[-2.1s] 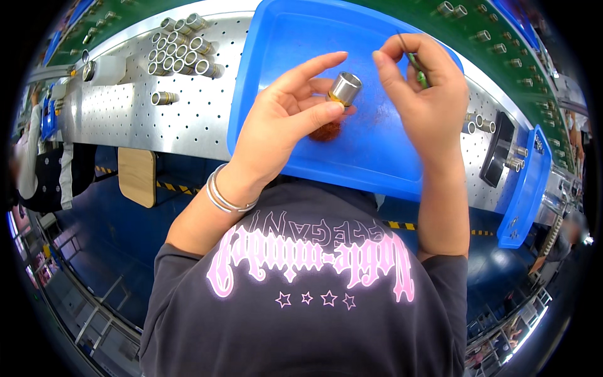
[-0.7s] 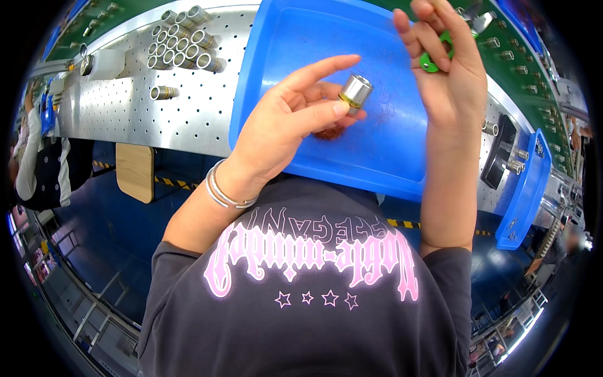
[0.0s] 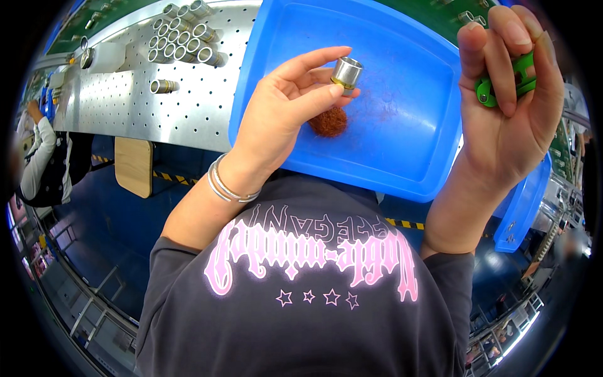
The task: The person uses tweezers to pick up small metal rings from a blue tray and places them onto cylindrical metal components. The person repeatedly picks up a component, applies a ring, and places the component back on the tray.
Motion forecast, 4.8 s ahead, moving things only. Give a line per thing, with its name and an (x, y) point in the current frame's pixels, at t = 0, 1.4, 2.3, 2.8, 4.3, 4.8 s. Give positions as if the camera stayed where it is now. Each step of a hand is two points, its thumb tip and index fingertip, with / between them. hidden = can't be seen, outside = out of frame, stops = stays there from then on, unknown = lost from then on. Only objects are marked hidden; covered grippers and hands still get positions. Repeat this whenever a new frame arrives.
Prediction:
green-handled snips: (504, 77) (384, 86) (396, 79) (392, 83) (385, 90) (387, 91)
metal fitting with yellow band: (346, 74) (331, 61) (340, 65) (337, 67) (333, 60) (339, 61)
left hand: (342, 89)/(347, 54) (333, 76)/(326, 40) (327, 66)/(336, 46) (340, 82)/(340, 46) (338, 79)/(334, 38) unknown
right hand: (545, 50)/(520, 24) (366, 85)/(367, 75) (368, 81)/(375, 66) (371, 78)/(374, 70) (367, 86)/(369, 78) (368, 86)/(371, 80)

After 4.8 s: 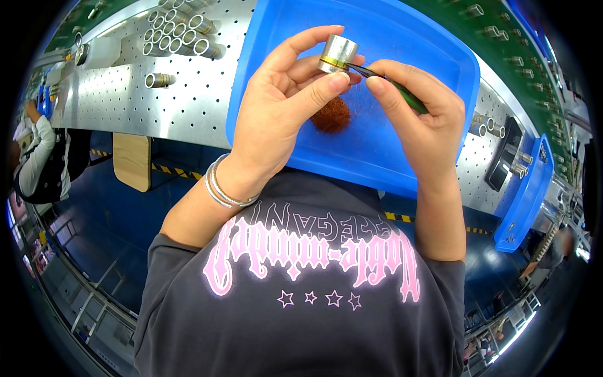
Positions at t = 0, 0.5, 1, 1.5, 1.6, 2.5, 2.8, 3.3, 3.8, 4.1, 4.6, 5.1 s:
green-handled snips: (392, 87) (390, 49) outside (333, 21) (306, 49) (390, 79) (414, 74) (404, 77) (416, 89) (420, 98) (423, 66) (436, 36)
metal fitting with yellow band: (341, 54) (347, 54) outside outside outside outside hidden hidden hidden hidden hidden hidden
metal fitting with yellow band: (205, 48) (205, 48) (205, 48) (216, 33) (246, 37) (339, 64) (335, 59) (330, 58) (328, 49) (332, 52) (351, 77) (357, 85)
right hand: (372, 81)/(375, 74) (365, 53)/(363, 47) outside (304, 25)/(295, 12) (296, 50)/(280, 32) (350, 81)/(356, 69) (374, 79)/(374, 74) (362, 79)/(363, 79) (378, 87)/(377, 87) (383, 96)/(385, 79) (390, 71)/(391, 65) (399, 34)/(384, 42)

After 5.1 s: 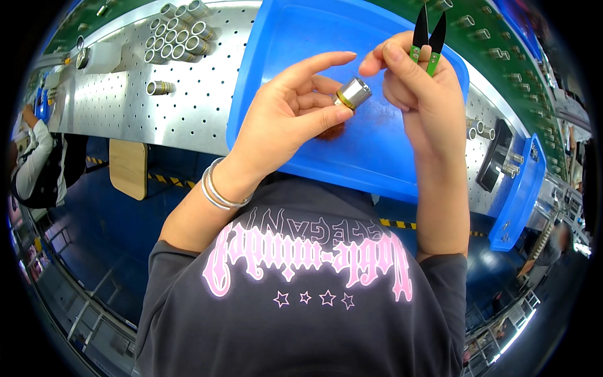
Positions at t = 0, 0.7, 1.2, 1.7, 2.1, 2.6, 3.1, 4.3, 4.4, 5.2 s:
green-handled snips: (426, 47) (496, 78) (506, 66) (376, 82) (375, 86) (383, 85) (390, 84) (419, 73) (416, 69) (381, 89)
metal fitting with yellow band: (352, 94) (333, 72) (341, 82) (319, 57) (326, 62) (326, 66) (331, 69) (333, 77) (330, 75) (327, 66)
left hand: (348, 111)/(349, 58) (322, 79)/(329, 48) (336, 94)/(341, 57) (315, 67)/(317, 41) (324, 75)/(322, 43) (321, 74)/(325, 45) (324, 75)/(330, 48) (331, 89)/(344, 59) (330, 83)/(341, 55) (331, 83)/(329, 44)
right hand: (391, 46)/(378, 54) (478, 70)/(459, 60) (481, 48)/(449, 25) (359, 86)/(364, 71) (361, 88)/(363, 77) (364, 89)/(367, 76) (361, 84)/(368, 71) (388, 65)/(399, 49) (390, 66)/(401, 49) (365, 89)/(366, 81)

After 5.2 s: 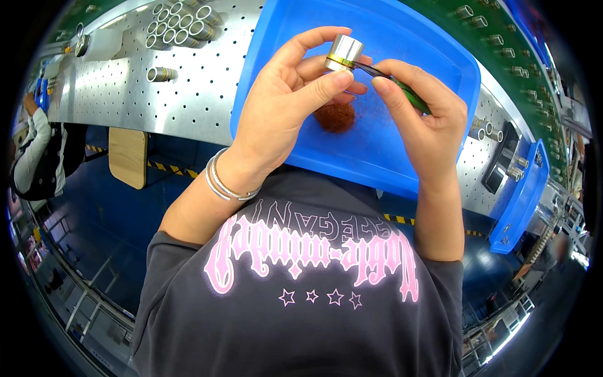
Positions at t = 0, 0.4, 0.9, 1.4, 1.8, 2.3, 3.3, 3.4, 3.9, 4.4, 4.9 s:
green-handled snips: (396, 83) (396, 84) (407, 65) outside outside (391, 42) (408, 76) (407, 76) (417, 73) (426, 61) (440, 68)
metal fitting with yellow band: (343, 55) (345, 56) (356, 68) outside outside stops
metal fitting with yellow band: (200, 30) (200, 30) (200, 30) (200, 30) (212, 25) (339, 60) (345, 55) (344, 55) (354, 60) (350, 50) (353, 54)
left hand: (345, 73)/(343, 33) (346, 74)/(344, 34) (352, 94)/(354, 49) (255, 50)/(254, 40) (219, 34)/(215, 29) (322, 54)/(327, 29) (332, 57)/(343, 31) (333, 57)/(343, 31) (346, 64)/(351, 36) (336, 50)/(347, 30) (345, 61)/(347, 27)
right hand: (380, 82)/(380, 73) (380, 83)/(381, 73) (376, 63)/(372, 64) outside outside (353, 47)/(349, 46) (375, 77)/(386, 67) (375, 78)/(385, 68) (375, 73)/(374, 64) (406, 65)/(395, 64) (411, 70)/(411, 52)

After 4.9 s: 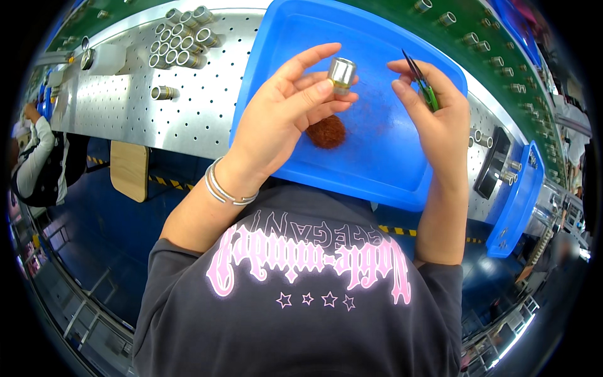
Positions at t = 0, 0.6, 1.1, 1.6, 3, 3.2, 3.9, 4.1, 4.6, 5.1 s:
green-handled snips: (423, 84) (416, 84) (416, 58) (472, 73) (380, 93) (381, 96) (386, 98) (375, 95) (396, 96) (395, 96)
metal fitting with yellow band: (341, 75) (345, 87) (352, 95) (339, 80) (330, 71) (333, 73) (335, 80) (337, 82) (338, 85) (337, 88)
left hand: (333, 83)/(336, 49) (340, 101)/(341, 62) (347, 111)/(347, 70) (332, 89)/(336, 58) (329, 84)/(325, 51) (333, 88)/(327, 52) (328, 88)/(330, 54) (329, 87)/(334, 57) (329, 86)/(338, 65) (339, 102)/(342, 68)
right hand: (396, 87)/(395, 70) (382, 83)/(379, 85) (384, 61)/(374, 66) (457, 61)/(437, 55) (365, 97)/(367, 82) (366, 98)/(368, 87) (367, 102)/(369, 91) (353, 103)/(358, 92) (367, 93)/(372, 80) (367, 93)/(372, 80)

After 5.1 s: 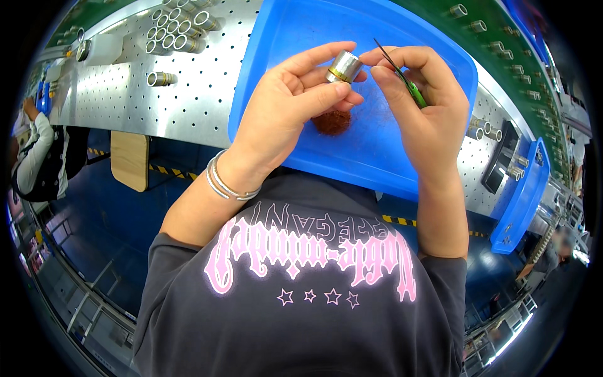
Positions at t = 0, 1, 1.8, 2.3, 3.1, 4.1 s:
green-handled snips: (406, 80) (396, 86) (416, 79) outside (355, 47) (431, 86)
metal fitting with yellow band: (344, 69) (337, 55) (341, 57) outside outside hidden
metal fitting with yellow band: (158, 79) (158, 79) (158, 79) (200, 69) (309, 61) (357, 74)
left hand: (346, 85)/(348, 49) (344, 72)/(338, 34) (349, 82)/(342, 37) (190, 70)/(180, 38) (310, 73)/(305, 34) (346, 78)/(356, 49)
right hand: (376, 76)/(382, 62) (376, 88)/(383, 72) (379, 80)/(384, 67) outside (331, 52)/(325, 47) (396, 90)/(393, 88)

